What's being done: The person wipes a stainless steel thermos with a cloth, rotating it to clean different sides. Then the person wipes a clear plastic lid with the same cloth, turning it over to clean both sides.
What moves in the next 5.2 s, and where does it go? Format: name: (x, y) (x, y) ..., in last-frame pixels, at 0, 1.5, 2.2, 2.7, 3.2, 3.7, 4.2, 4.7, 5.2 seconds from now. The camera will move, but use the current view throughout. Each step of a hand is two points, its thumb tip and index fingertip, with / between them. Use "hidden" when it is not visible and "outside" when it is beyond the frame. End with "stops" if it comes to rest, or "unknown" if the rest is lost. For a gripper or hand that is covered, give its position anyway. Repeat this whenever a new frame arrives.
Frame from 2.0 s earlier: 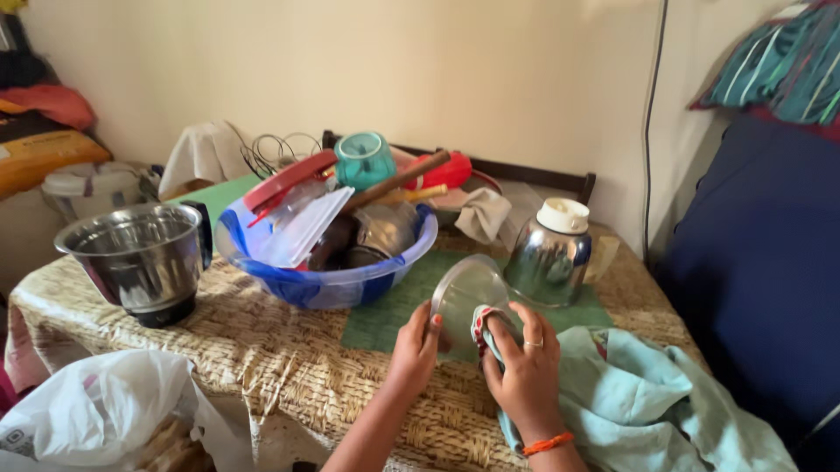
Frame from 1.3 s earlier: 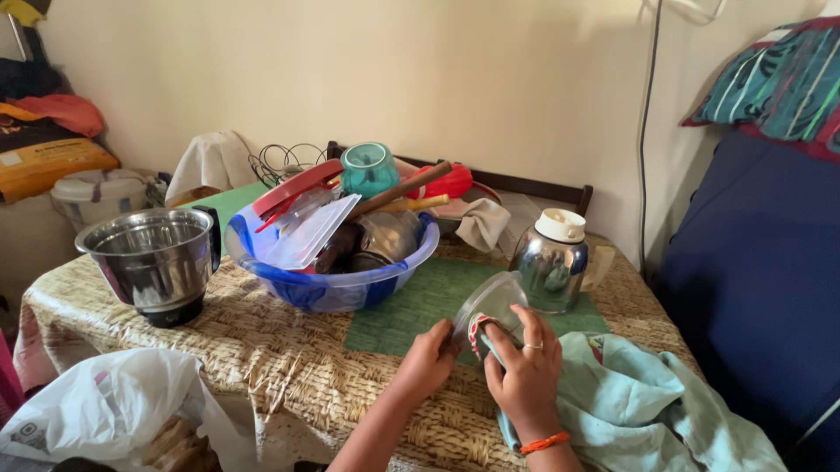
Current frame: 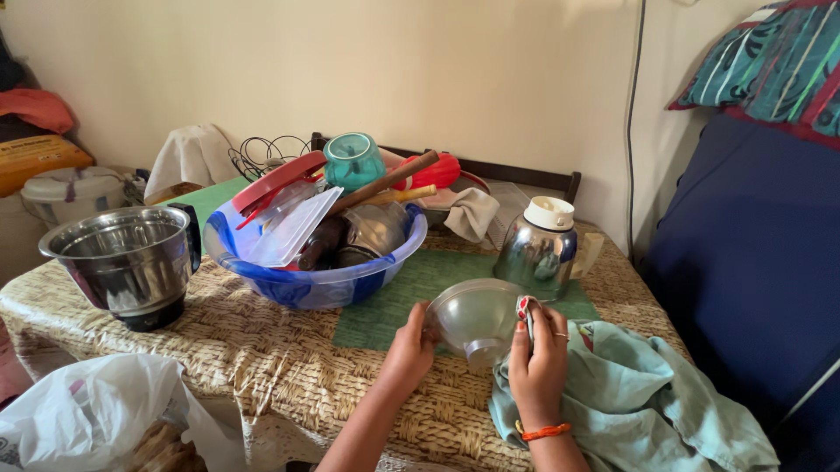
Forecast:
clear plastic dome lid: (476, 317) (477, 304) (479, 303) (478, 299) (478, 301) (479, 304) (484, 306) (494, 308) (489, 312)
left hand: (426, 337)/(432, 304) (436, 325)/(437, 303) (435, 328)/(438, 302) (439, 328)/(438, 302) (436, 330)/(439, 302) (436, 330)/(438, 301) (433, 333)/(441, 302) (441, 336)/(453, 308) (442, 335)/(453, 309)
right hand: (520, 326)/(527, 302) (513, 329)/(519, 307) (510, 333)/(504, 314) (497, 341)/(485, 321) (494, 339)/(491, 315) (494, 335)/(503, 309) (510, 327)/(522, 301) (488, 338)/(493, 315) (492, 336)/(500, 313)

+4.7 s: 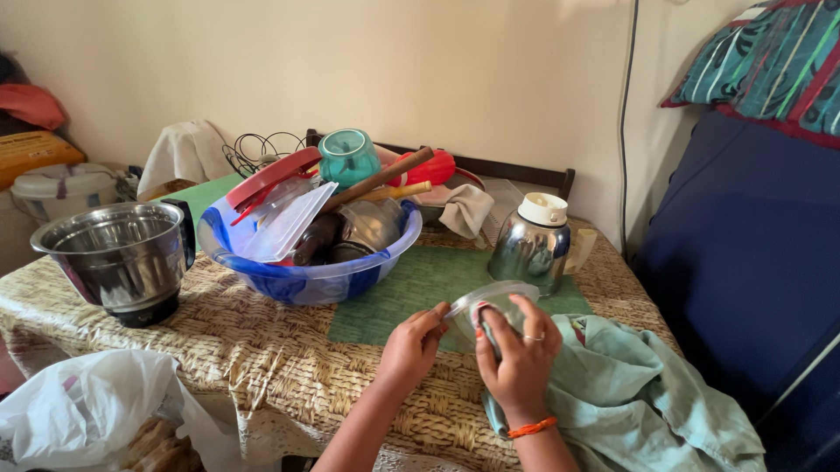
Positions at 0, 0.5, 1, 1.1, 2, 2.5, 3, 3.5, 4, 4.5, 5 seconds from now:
clear plastic dome lid: (488, 304) (483, 308) (486, 308) (486, 307) (477, 297) (466, 288) (470, 292) (469, 297) (475, 297) (493, 298) (469, 291)
left hand: (435, 332)/(447, 304) (436, 332)/(448, 305) (433, 330)/(444, 303) (433, 330)/(443, 303) (437, 327)/(434, 316) (432, 314)/(426, 326) (423, 322)/(421, 289) (424, 324)/(427, 295) (424, 323)/(430, 297) (440, 332)/(449, 304) (426, 326)/(430, 297)
right hand: (482, 334)/(487, 311) (486, 332)/(494, 309) (512, 320)/(527, 299) (508, 322)/(524, 298) (505, 321)/(519, 293) (486, 337)/(504, 297) (486, 343)/(476, 317) (501, 325)/(512, 307) (484, 339)/(488, 318) (472, 338)/(476, 318) (477, 334)/(482, 321)

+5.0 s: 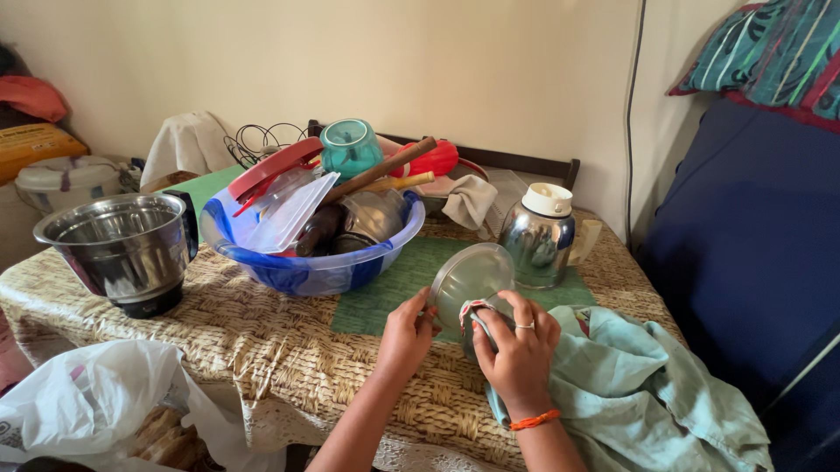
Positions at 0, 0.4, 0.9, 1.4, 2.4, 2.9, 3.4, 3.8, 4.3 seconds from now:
clear plastic dome lid: (471, 282) (475, 299) (474, 298) (471, 289) (475, 291) (475, 291) (477, 295) (483, 290) (485, 302)
right hand: (479, 324)/(483, 312) (517, 312)/(525, 296) (477, 324)/(516, 288) (504, 320)/(509, 307) (494, 330)/(490, 310) (494, 318)/(501, 295) (504, 314)/(516, 302) (478, 328)/(488, 305) (485, 323)/(500, 299)

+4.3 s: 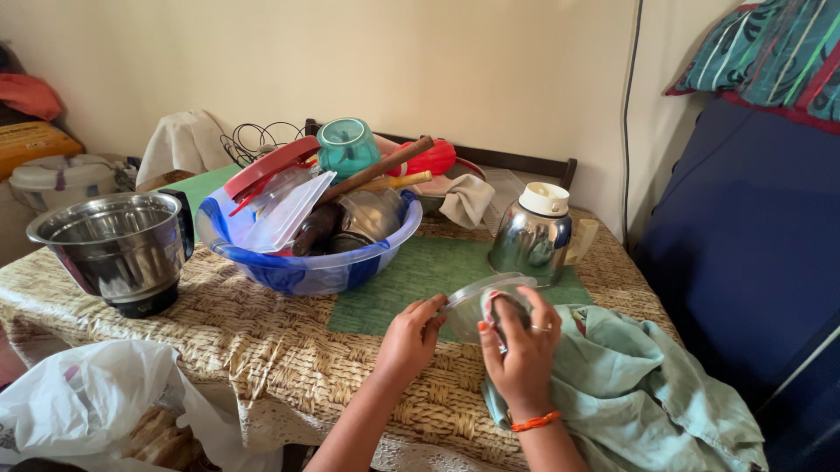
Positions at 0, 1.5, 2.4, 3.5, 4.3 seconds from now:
right hand: (483, 324)/(498, 299) (495, 318)/(505, 297) (474, 326)/(493, 299) (509, 313)/(535, 291) (476, 325)/(490, 300)

